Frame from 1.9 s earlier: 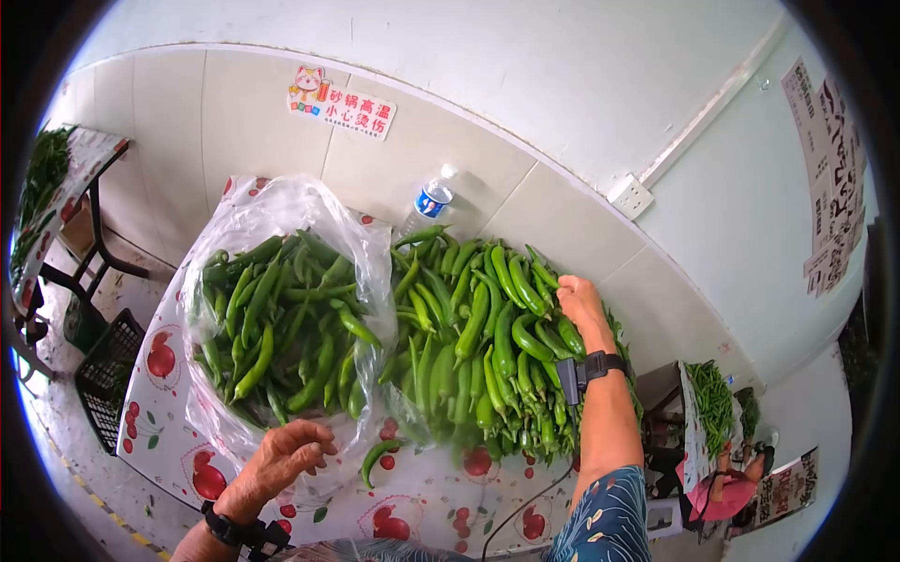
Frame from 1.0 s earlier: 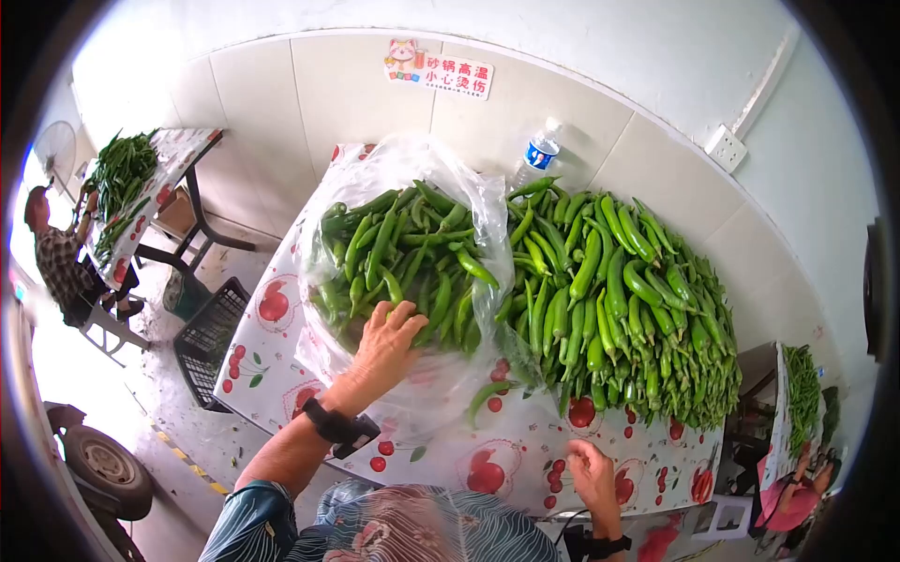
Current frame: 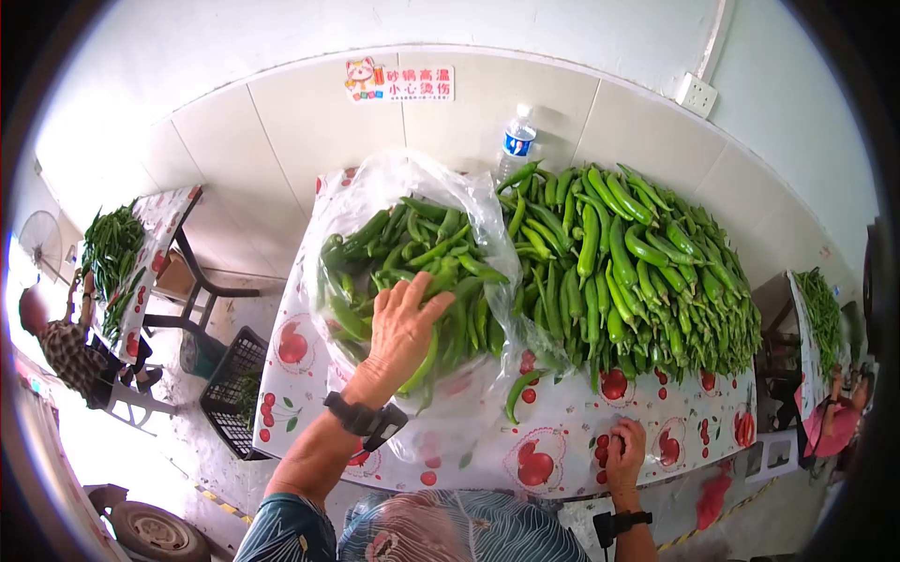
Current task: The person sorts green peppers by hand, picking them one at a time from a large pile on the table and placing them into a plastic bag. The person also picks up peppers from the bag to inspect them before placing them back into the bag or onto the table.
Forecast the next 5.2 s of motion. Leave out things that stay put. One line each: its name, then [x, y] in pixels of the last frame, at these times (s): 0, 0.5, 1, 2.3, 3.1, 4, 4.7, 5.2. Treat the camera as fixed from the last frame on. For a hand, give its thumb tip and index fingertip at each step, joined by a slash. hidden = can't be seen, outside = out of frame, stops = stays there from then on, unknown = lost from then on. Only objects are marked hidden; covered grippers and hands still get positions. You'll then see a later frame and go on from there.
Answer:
plump green pepper: hidden hidden [411, 258] [517, 394] [658, 184] [636, 193] stops
straight green pepper: hidden hidden hidden [495, 396] [484, 385] [493, 409] [687, 183] [679, 197]
slender green pepper: hidden hidden hidden hidden [517, 395] hidden [460, 392] [461, 395]
left hand: [423, 323]/[449, 297] [471, 379]/[492, 366] [405, 294]/[402, 275] [492, 411]/[496, 380] [465, 405]/[465, 381] [471, 423]/[482, 400] [454, 400]/[455, 385] [456, 401]/[459, 386]
right hand: [617, 440]/[617, 434] [617, 438]/[616, 430] [617, 438]/[616, 430] [558, 421]/[546, 403] [683, 200]/[680, 182] [548, 416]/[534, 402] [715, 191]/[715, 184] [694, 205]/[692, 198]

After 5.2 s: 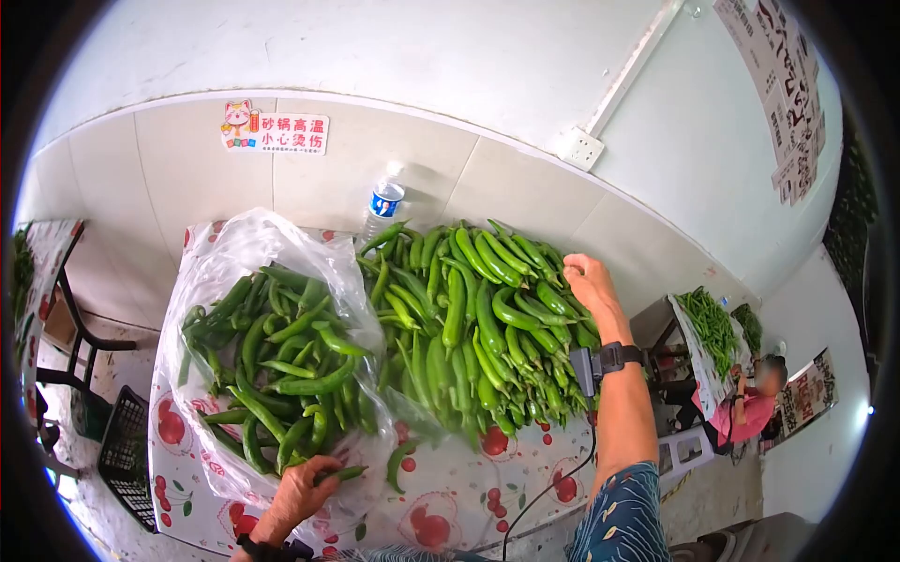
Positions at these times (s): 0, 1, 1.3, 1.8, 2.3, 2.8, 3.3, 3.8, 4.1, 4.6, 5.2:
slender green pepper: [342, 475] [399, 453] [558, 315] [543, 307] hidden hidden hidden hidden hidden hidden hidden
long curved light green pepper: hidden hidden hidden hidden hidden hidden hidden hidden [332, 448] [413, 446] [439, 460]
tapered green pepper: hidden hidden hidden hidden hidden hidden hidden hidden [354, 447] [456, 453] [511, 453]
pointed light green pepper: hidden hidden hidden hidden hidden hidden hidden hidden hidden [314, 411] [332, 453]
left hand: [338, 481]/[337, 466] [356, 485]/[357, 463] [333, 483]/[337, 466] [336, 487]/[342, 474] [273, 451]/[272, 433] [340, 489]/[348, 466] [260, 440]/[267, 405] [279, 431]/[293, 403] [309, 442]/[324, 419] [325, 432]/[325, 401] [349, 473]/[351, 452]
right hand: [568, 267]/[567, 258] [450, 458]/[445, 438] [584, 350]/[588, 335] [562, 323]/[562, 311] [533, 365]/[530, 359] [405, 487]/[399, 478] [381, 491]/[375, 479] [339, 449]/[340, 430] [347, 463]/[341, 444] [475, 469]/[463, 460] [510, 467]/[502, 448]

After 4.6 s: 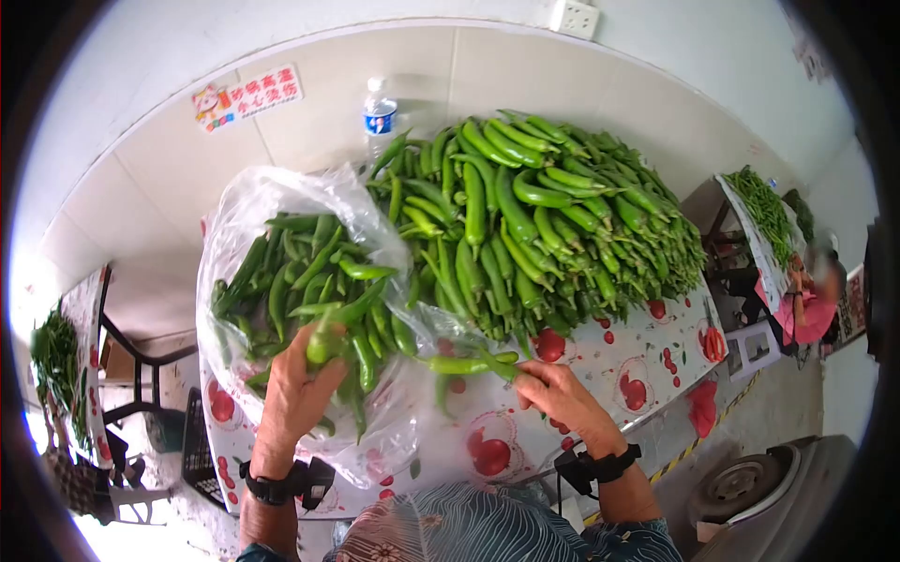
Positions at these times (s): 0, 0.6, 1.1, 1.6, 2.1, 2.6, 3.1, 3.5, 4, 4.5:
long curved light green pepper: [457, 365] [482, 377] stops
tapered green pepper: [496, 365] [560, 358] [508, 341] [497, 327] [646, 120] [561, 120] hidden hidden hidden hidden
thick dark green pepper: hidden [380, 419] [458, 433] [482, 410] [443, 388] [414, 375] [416, 341] [436, 334] [500, 265] [645, 136]
pointed light green pepper: [323, 344] [353, 387] [451, 400] [450, 367] [398, 347] [367, 341] [351, 318] [343, 325] [444, 379] [361, 359]
left hand: [338, 365]/[334, 331] [374, 407]/[376, 383] [461, 422]/[463, 398] [483, 396]/[474, 373] [441, 372]/[432, 357] [398, 358]/[402, 344] [387, 332]/[383, 314] [398, 340]/[386, 309] [497, 376]/[486, 351] [405, 364]/[402, 355]
right hand: [519, 382]/[507, 373] [560, 375]/[550, 353] [498, 373]/[488, 347] [486, 376]/[475, 352] [660, 136]/[649, 137] [584, 135]/[575, 134] [554, 155]/[532, 141] [485, 368]/[474, 336] [501, 332]/[476, 324] [678, 159]/[675, 143]

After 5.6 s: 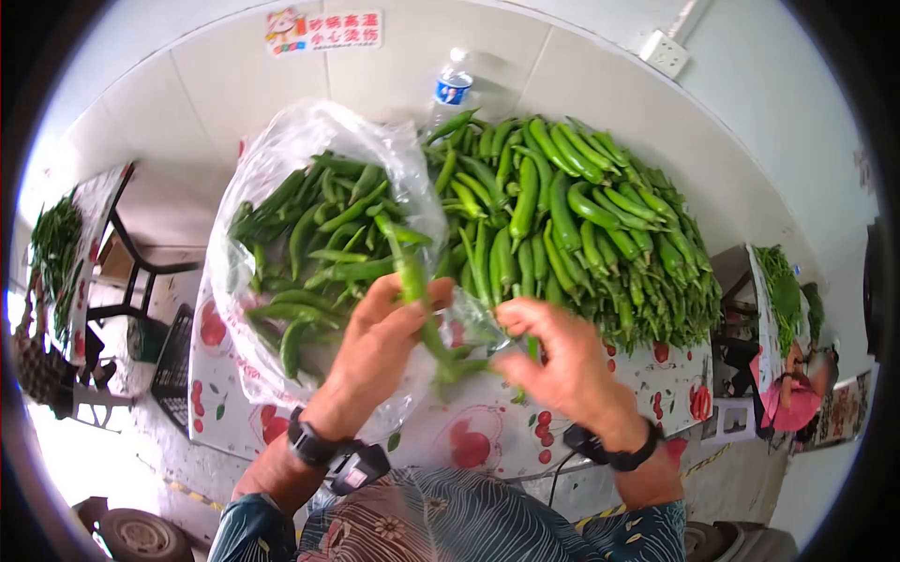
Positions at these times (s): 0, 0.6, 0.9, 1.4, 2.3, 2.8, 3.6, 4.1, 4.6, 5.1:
small curved green pepper: [449, 359] [449, 359] [449, 359] [449, 359] [449, 359] [449, 359] [462, 349] [434, 376] [407, 362] [401, 351]
long curved light green pepper: [467, 367] [467, 367] [467, 367] [467, 367] [467, 367] [467, 367] [535, 396] [636, 316] [690, 183] [649, 177]
pointed light green pepper: [411, 277] [455, 386] [565, 337] [706, 196] hidden hidden hidden hidden hidden hidden
left hand: [417, 304]/[426, 277] [449, 404]/[454, 374] [423, 371]/[426, 354] [406, 371]/[415, 359] [357, 363]/[365, 346] [274, 364]/[277, 351] [456, 377]/[465, 361] [444, 384]/[443, 369] [410, 377]/[405, 364] [402, 365]/[403, 361]
right hand: [502, 358]/[507, 311] [487, 395]/[483, 374] [622, 358]/[616, 336] [733, 225]/[729, 218] [693, 268]/[680, 252] [492, 432]/[489, 420] [538, 416]/[541, 400] [671, 349]/[673, 346] [708, 204]/[715, 199] [675, 177]/[669, 169]

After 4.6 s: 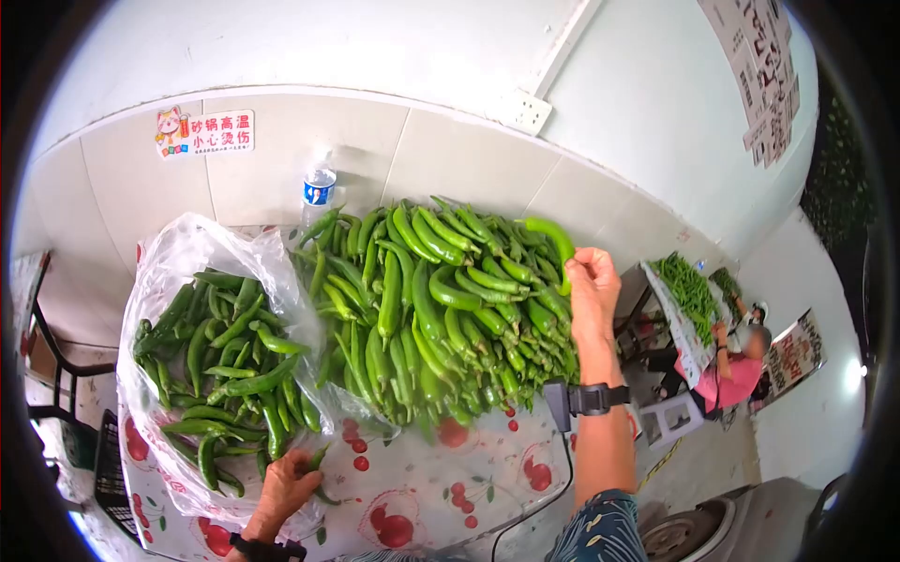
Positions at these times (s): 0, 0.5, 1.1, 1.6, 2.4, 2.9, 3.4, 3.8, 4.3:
small curved green pepper: [316, 459] [308, 451] [351, 481] hidden hidden hidden hidden hidden hidden
long curved light green pepper: [555, 239] [512, 245] [522, 246] [522, 246] [522, 246] [522, 246] [522, 246] hidden hidden
short green pepper: [326, 496] [326, 496] [326, 496] [326, 496] [341, 545] [323, 527] [507, 255] hidden hidden
left hand: [318, 476]/[312, 464] [307, 467]/[308, 462] [345, 494]/[341, 480] [353, 498]/[355, 482] [325, 553]/[321, 541] [317, 533]/[308, 529] [301, 502]/[300, 490] [309, 508]/[310, 496] [262, 468]/[260, 447]
right hand: [570, 262]/[576, 255] [523, 252]/[518, 244] [369, 483]/[368, 476] [424, 426]/[421, 421] [364, 548]/[358, 538] [346, 533]/[339, 525] [525, 287]/[530, 266] [411, 341]/[407, 328] [352, 483]/[347, 474]

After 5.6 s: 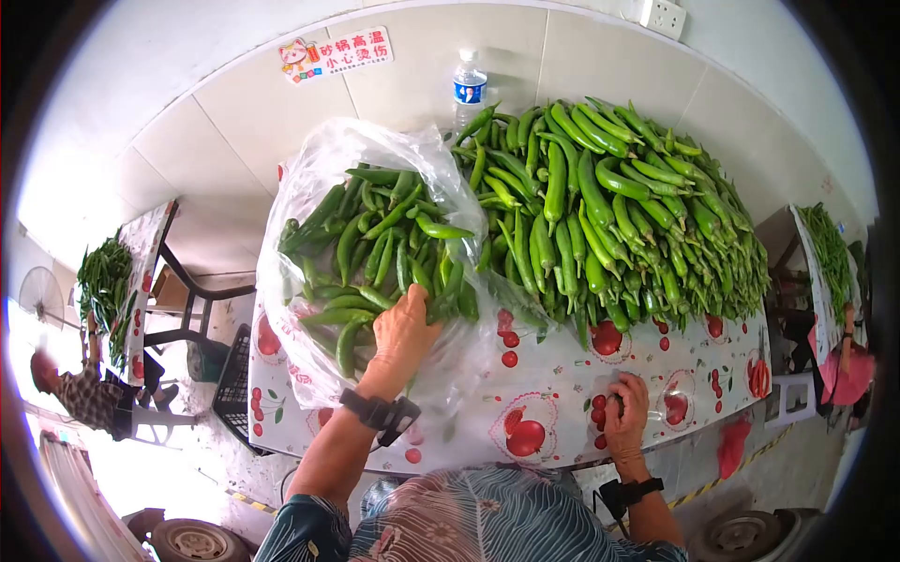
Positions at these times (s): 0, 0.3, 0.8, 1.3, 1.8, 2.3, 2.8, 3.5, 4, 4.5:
large green pepper with bent tip: [450, 288] [396, 250] [541, 307] [579, 294] [666, 108] [636, 115] [650, 119] stops
large glossy green pepper: [420, 278] [372, 258] [509, 301] [485, 289] [445, 317] [450, 307] [418, 266] [480, 242] [484, 268] [526, 293]
slim green pepper: hidden hidden [527, 405] [496, 387] [452, 401] [457, 392] [455, 366] [616, 247] [698, 135] [718, 162]
left hand: [438, 323]/[420, 297] [393, 297]/[377, 264] [528, 355]/[534, 307] [503, 342]/[503, 300] [460, 355]/[464, 341] [466, 345]/[472, 340] [442, 318]/[440, 289] [517, 297]/[496, 253] [491, 309]/[493, 277] [537, 342]/[540, 302]
right hand: [614, 402]/[616, 390] [615, 402]/[616, 392] [592, 414]/[606, 369] [605, 350]/[609, 303] [683, 121]/[680, 105] [651, 128]/[656, 124] [627, 145]/[614, 135] [632, 302]/[620, 280] [714, 142]/[712, 132] [600, 314]/[591, 275]

